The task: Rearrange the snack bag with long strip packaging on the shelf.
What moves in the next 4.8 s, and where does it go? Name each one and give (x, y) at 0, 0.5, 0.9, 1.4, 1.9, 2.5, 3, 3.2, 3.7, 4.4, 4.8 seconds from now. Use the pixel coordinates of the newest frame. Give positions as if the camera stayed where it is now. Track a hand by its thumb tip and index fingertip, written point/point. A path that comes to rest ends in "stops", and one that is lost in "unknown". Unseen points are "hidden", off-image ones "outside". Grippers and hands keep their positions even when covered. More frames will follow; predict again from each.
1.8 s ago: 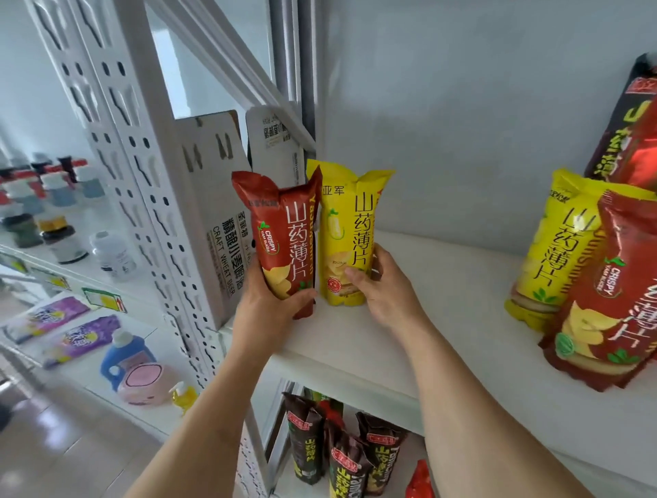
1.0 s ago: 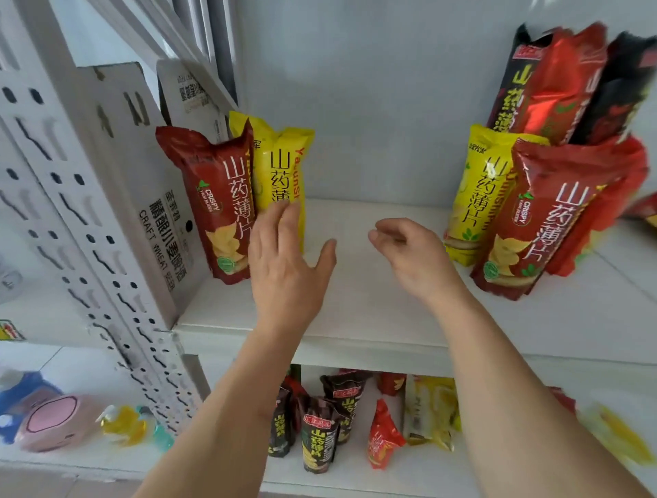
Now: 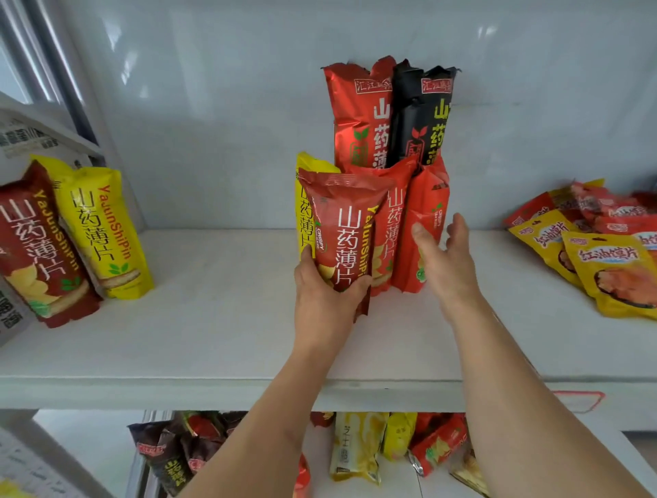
short dark red yam chip bag: (343, 238) (328, 247) (260, 254) (102, 261) outside outside stops
short bright red yam chip bag: (425, 221) (418, 231) (361, 242) (216, 247) (116, 236) (100, 234) stops
short yellow yam chip bag: (306, 205) (306, 205) (306, 205) (306, 205) (306, 205) (306, 205) (306, 205) (306, 205) (300, 231) (85, 278) (70, 263)
short bright red yam chip bag: (390, 226) (390, 226) (390, 226) (390, 226) (390, 226) (390, 226) (390, 226) (390, 226) (356, 231) (179, 245) (157, 239)
left hand: (377, 274)/(316, 240) (360, 296)/(306, 248) (292, 297)/(239, 261) (151, 298)/(80, 273) (51, 306)/outside (56, 304)/(8, 280) (253, 268)/(241, 248) (304, 263)/(270, 231) (314, 278)/(300, 249) (135, 325)/(89, 302) (116, 312)/(58, 285)
right hand: (414, 223)/(456, 212) (393, 245)/(426, 235) (321, 268)/(365, 236) (182, 262)/(235, 238) (84, 251)/(142, 226) (131, 278)/(173, 253) (308, 250)/(330, 233) (345, 228)/(394, 205) (343, 234)/(357, 222) (165, 254)/(180, 245) (139, 252)/(156, 238)

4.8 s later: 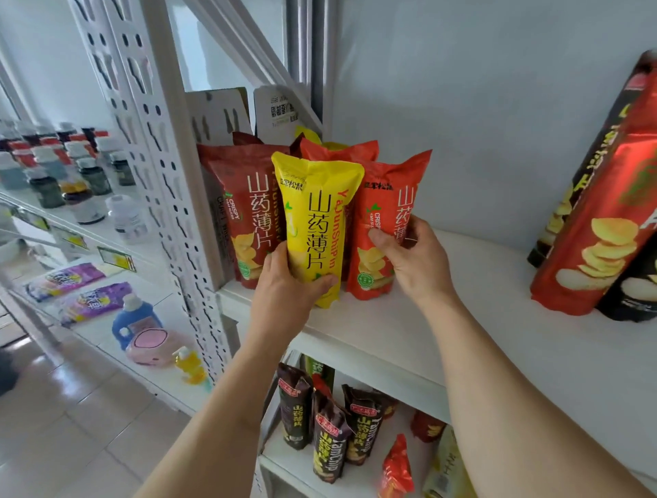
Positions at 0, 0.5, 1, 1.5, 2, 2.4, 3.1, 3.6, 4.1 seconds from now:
tall black yam chip bag: (634, 287) (634, 287) (634, 287) (634, 287) outside outside outside (650, 217) (586, 201)
tall shiny red yam chip bag: (611, 200) (611, 200) (611, 200) (611, 200) (629, 189) (633, 187) outside outside outside
left hand: (333, 278)/(297, 241) (341, 288)/(303, 255) (513, 322)/(503, 305) (609, 273)/(550, 229) (609, 282)/(577, 239) (605, 273)/(565, 236) outside/(618, 282) (602, 342)/(577, 290) (560, 317)/(531, 265)
right hand: (369, 233)/(386, 223) (418, 262)/(431, 248) (597, 306)/(588, 298) outside outside outside outside (641, 290)/(653, 272) (637, 250)/outside

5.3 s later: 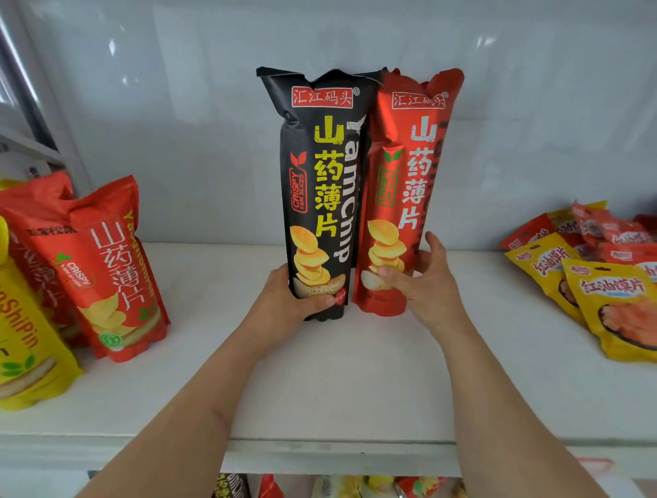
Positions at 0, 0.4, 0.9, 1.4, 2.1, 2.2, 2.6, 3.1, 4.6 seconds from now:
tall black yam chip bag: (321, 193) (334, 185) (336, 179) (341, 175) stops
tall shiny red yam chip bag: (400, 193) (418, 187) (420, 181) (424, 182) (422, 178) (420, 178) (420, 178) (428, 181) (453, 186)
tall shiny red yam chip bag: hidden hidden hidden hidden (384, 162) (383, 162) (391, 159) (399, 167) (413, 165)
left hand: (334, 297)/(313, 265) (343, 281)/(329, 255) (351, 268)/(329, 240) (437, 228)/(394, 179) (441, 204)/(398, 188) (438, 206)/(400, 189) (438, 215)/(401, 199) (427, 197)/(402, 193) (422, 193)/(424, 215)
right hand: (379, 266)/(418, 229) (400, 255)/(420, 224) (393, 249)/(419, 216) (404, 251)/(421, 217) (412, 258)/(422, 221) (410, 257)/(417, 221) (407, 261)/(413, 226) (416, 268)/(428, 232) (430, 269)/(446, 234)

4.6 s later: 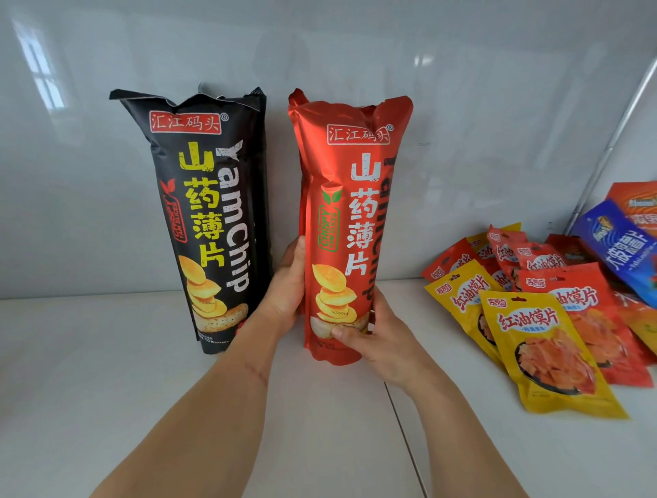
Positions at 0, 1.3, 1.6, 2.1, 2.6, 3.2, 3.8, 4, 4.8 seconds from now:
tall black yam chip bag: (201, 221) (201, 221) (201, 221) (230, 226) (244, 217) (248, 220) (239, 230) (238, 235) (253, 228)
tall black yam chip bag: (259, 205) hidden hidden (193, 202) (206, 195) (211, 192) (208, 201) (213, 205) (223, 195)
left hand: (313, 236)/(333, 253) (238, 333)/(237, 320) (172, 266)/(159, 245) (212, 253)/(211, 252) (205, 223)/(217, 224) (215, 200)/(227, 206) (208, 223)/(225, 230) (201, 218)/(230, 229) (215, 220)/(246, 226)
right hand: (327, 328)/(348, 281) (272, 342)/(282, 327) (214, 331)/(268, 281) (211, 325)/(265, 277) (219, 326)/(284, 277) (228, 321)/(287, 278) (223, 337)/(279, 286) (220, 344)/(278, 292) (225, 326)/(283, 282)

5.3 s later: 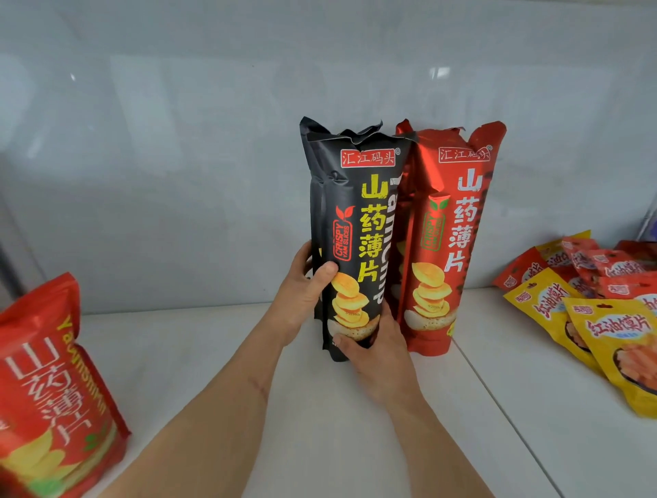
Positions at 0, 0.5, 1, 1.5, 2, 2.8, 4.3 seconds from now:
short bright red yam chip bag: outside outside outside outside outside outside (199, 351)
short bright red yam chip bag: (49, 390) (49, 390) (49, 390) (49, 390) (49, 390) (54, 407) (250, 394)
left hand: (341, 264)/(323, 239) (321, 308)/(301, 294) (216, 444)/(203, 430) outside outside outside (156, 333)/(206, 337)
right hand: (331, 334)/(374, 292) (349, 353)/(383, 327) (279, 409)/(281, 385) (73, 471)/(120, 407) outside/(103, 367) (15, 490)/(56, 412) (212, 467)/(265, 396)

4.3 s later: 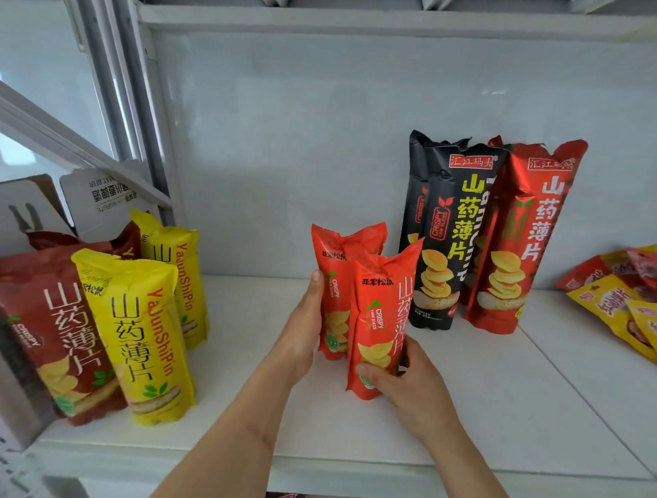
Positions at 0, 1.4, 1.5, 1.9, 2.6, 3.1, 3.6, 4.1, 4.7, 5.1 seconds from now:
short bright red yam chip bag: (341, 290) (354, 246) (354, 245) (358, 234) stops
short yellow yam chip bag: (140, 337) (140, 337) (140, 337) (140, 337) (140, 337) (140, 337) (140, 337) (160, 328) (236, 319) (258, 313)
short bright red yam chip bag: (382, 318) (373, 271) (371, 269) (373, 260) stops
left hand: (320, 271)/(348, 280) (372, 266)/(351, 234) (369, 265)/(350, 234) (369, 256)/(356, 235) (336, 300)/(329, 285) (306, 340)/(296, 346) (247, 367)/(245, 365) (68, 372)/(76, 360) (145, 351)/(154, 324) (188, 296)/(156, 272)
right hand: (355, 363)/(383, 328) (346, 309)/(380, 290) (345, 306)/(379, 288) (346, 295)/(384, 282) (367, 315)/(382, 304) (355, 349)/(345, 338) (292, 349)/(289, 329) (93, 400)/(172, 326) (199, 378)/(230, 322) (230, 368)/(264, 316)

